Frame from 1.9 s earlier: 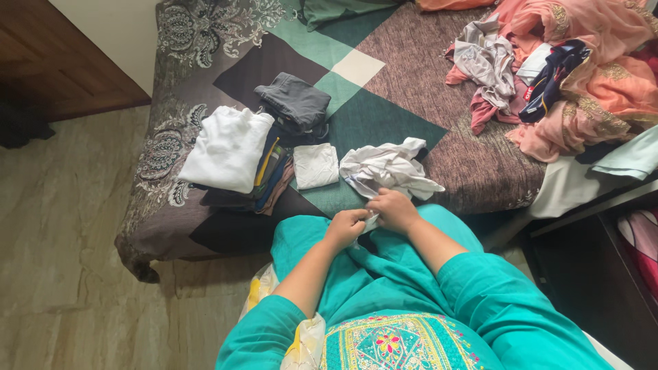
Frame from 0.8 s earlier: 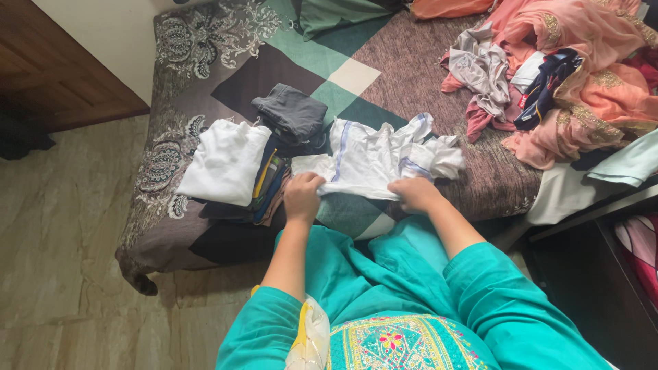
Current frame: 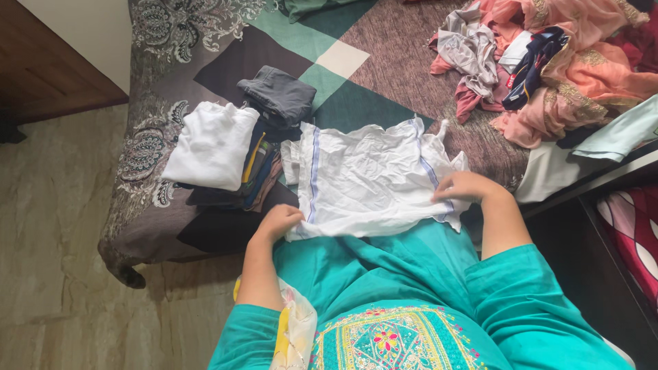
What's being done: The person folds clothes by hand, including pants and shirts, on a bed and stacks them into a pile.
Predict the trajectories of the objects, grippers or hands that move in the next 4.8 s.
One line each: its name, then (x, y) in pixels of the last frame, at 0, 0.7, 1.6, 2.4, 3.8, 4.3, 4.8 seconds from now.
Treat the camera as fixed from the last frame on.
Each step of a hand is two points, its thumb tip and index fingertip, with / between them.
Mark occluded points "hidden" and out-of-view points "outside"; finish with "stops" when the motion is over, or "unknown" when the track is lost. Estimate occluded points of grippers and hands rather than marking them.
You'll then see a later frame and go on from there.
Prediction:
white cloth with blue stripes: (370, 180) (374, 184) (366, 184) (357, 162) (362, 171) (359, 182) (363, 180)
left hand: (300, 218)/(299, 222) (309, 185)/(310, 184) (271, 166)/(271, 162) (244, 153)/(242, 151) (351, 177)/(351, 162) (343, 179)/(326, 161) (321, 171)/(301, 157)
right hand: (436, 202)/(437, 197) (437, 157)/(442, 164) (455, 145)/(462, 150) (465, 134)/(465, 112) (357, 190)/(350, 174) (365, 173)/(372, 147) (407, 141)/(413, 130)

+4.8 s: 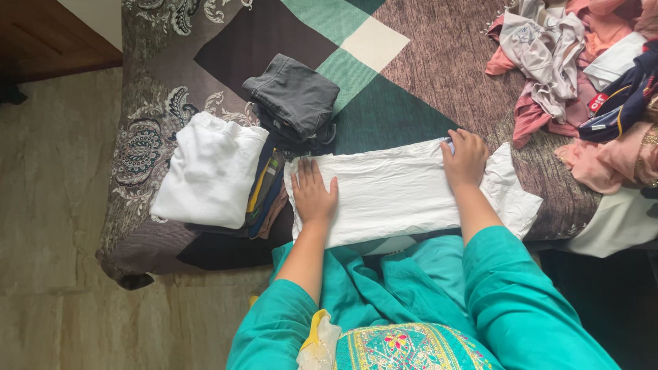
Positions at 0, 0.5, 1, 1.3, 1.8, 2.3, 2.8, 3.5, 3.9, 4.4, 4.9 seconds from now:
left hand: (335, 179)/(312, 160) (327, 178)/(307, 160) (354, 187)/(336, 164) (344, 186)/(317, 165) (340, 222)/(323, 197) (310, 236)/(322, 226) (299, 208)/(297, 200) (362, 222)/(355, 192) (362, 220)/(339, 192) (341, 210)/(305, 194) (364, 225)/(366, 217)
right hand: (443, 145)/(452, 131) (412, 150)/(422, 123) (375, 182)/(390, 150) (439, 161)/(464, 138) (453, 208)/(468, 174) (479, 195)/(472, 186) (468, 164)/(474, 152) (359, 221)/(360, 190) (402, 185)/(419, 159) (444, 169)/(471, 147) (381, 244)/(373, 232)

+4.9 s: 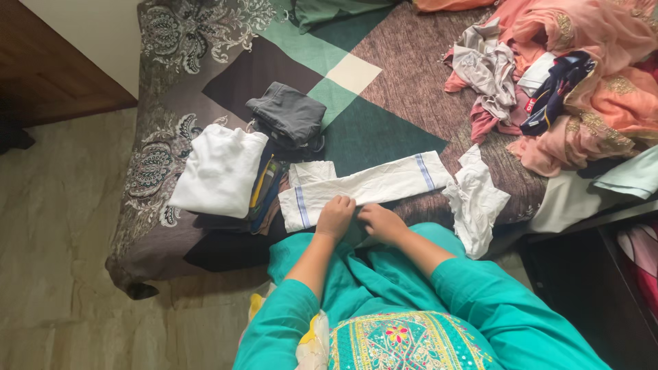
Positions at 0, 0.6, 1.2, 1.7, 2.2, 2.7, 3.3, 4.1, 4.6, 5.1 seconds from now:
white cloth with blue stripes: (365, 189) (378, 192) (365, 137) (367, 176) (366, 173) (369, 175) (370, 180) (371, 193) (368, 189) (369, 186)
left hand: (351, 211)/(352, 203) (358, 184)/(346, 172) (353, 124)/(355, 113) (352, 209)/(349, 198) (360, 220)/(360, 193) (369, 237)/(370, 212) (371, 220)/(374, 199) (367, 213)/(368, 203) (364, 198)/(348, 183) (363, 207)/(359, 185)
right hand: (366, 227)/(359, 218) (365, 202)/(354, 168) (396, 115)/(398, 99) (379, 199)/(386, 187) (375, 197)/(380, 178) (357, 203)/(354, 181) (357, 165)/(359, 141) (389, 206)/(375, 208) (379, 190)/(382, 193) (362, 206)/(357, 182)

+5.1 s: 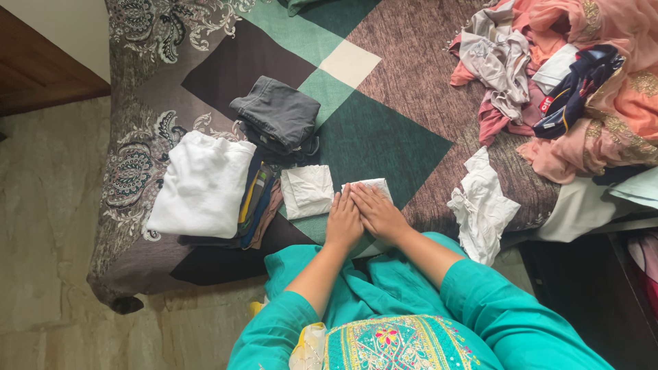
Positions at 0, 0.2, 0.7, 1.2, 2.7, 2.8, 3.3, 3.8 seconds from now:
white cloth with blue stripes: (368, 195) (365, 198) (369, 205) (356, 180) (302, 190) (304, 193) (305, 225) (305, 225)
plain white cloth: (481, 207) (481, 207) (481, 207) (481, 207) (481, 207) (481, 207) (470, 210) (435, 221)
left hand: (360, 214)/(356, 190) (362, 214)/(355, 190) (316, 200)/(293, 194) (278, 190)/(292, 172) (340, 194)/(333, 174) (338, 195)/(332, 176) (367, 218)/(355, 188) (352, 218)/(350, 211)
right hand: (360, 216)/(354, 190) (361, 216)/(360, 187) (363, 237)/(355, 197) (371, 192)/(368, 177) (368, 204)/(366, 187) (399, 196)/(405, 175) (408, 201)/(404, 190) (378, 242)/(365, 231)

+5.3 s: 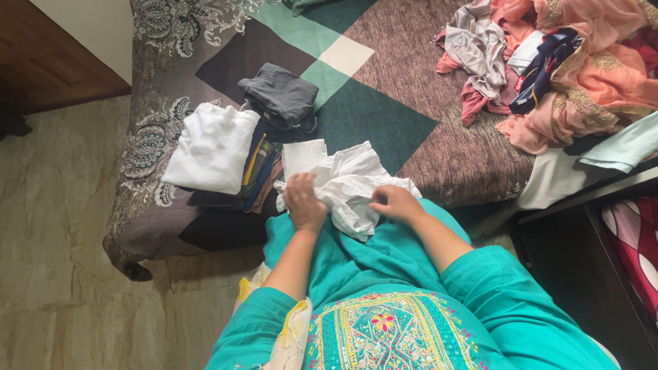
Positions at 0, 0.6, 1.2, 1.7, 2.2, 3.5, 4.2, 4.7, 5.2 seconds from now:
plain white cloth: (350, 188) (355, 186) (360, 172) (348, 184) (365, 202) (392, 202) (398, 214) (346, 67) (354, 153)
left hand: (311, 196)/(310, 176) (336, 194)/(335, 182) (243, 168)/(244, 161) (256, 154)/(257, 159) (356, 175)/(355, 172) (349, 214)/(333, 204) (322, 203)/(315, 157) (266, 80)/(269, 70) (295, 200)/(293, 204)
right hand: (371, 207)/(374, 200) (379, 183)/(380, 181) (455, 143)/(455, 139) (426, 135)/(428, 135) (364, 180)/(364, 171) (445, 158)/(440, 152) (506, 140)/(499, 135) (433, 89)/(426, 85) (379, 220)/(370, 217)

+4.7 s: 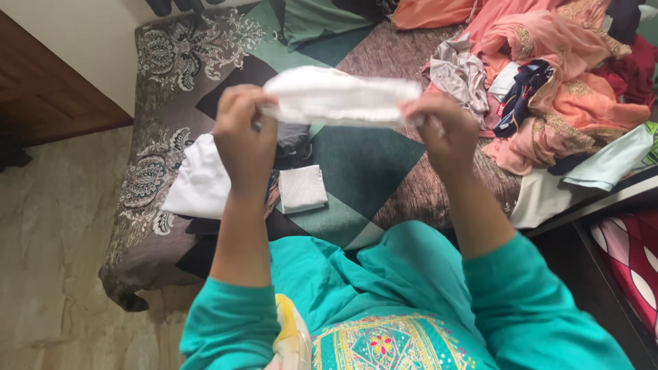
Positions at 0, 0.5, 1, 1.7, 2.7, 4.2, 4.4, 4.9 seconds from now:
plain white cloth: (339, 98) (347, 176) (352, 184) (353, 191) (356, 193) (372, 194) stops
left hand: (267, 109)/(270, 100) (291, 221)/(290, 224) (367, 244)/(361, 222) (370, 249)/(354, 209) (368, 235)/(369, 231) (326, 234)/(329, 230) (326, 235)/(328, 231) (315, 225)/(318, 221)
right hand: (417, 115)/(411, 112) (373, 238)/(364, 236) (362, 236)/(357, 228) (352, 178)/(363, 155) (370, 203)/(370, 200) (443, 176)/(441, 180) (436, 191)/(442, 196) (443, 178)/(454, 171)

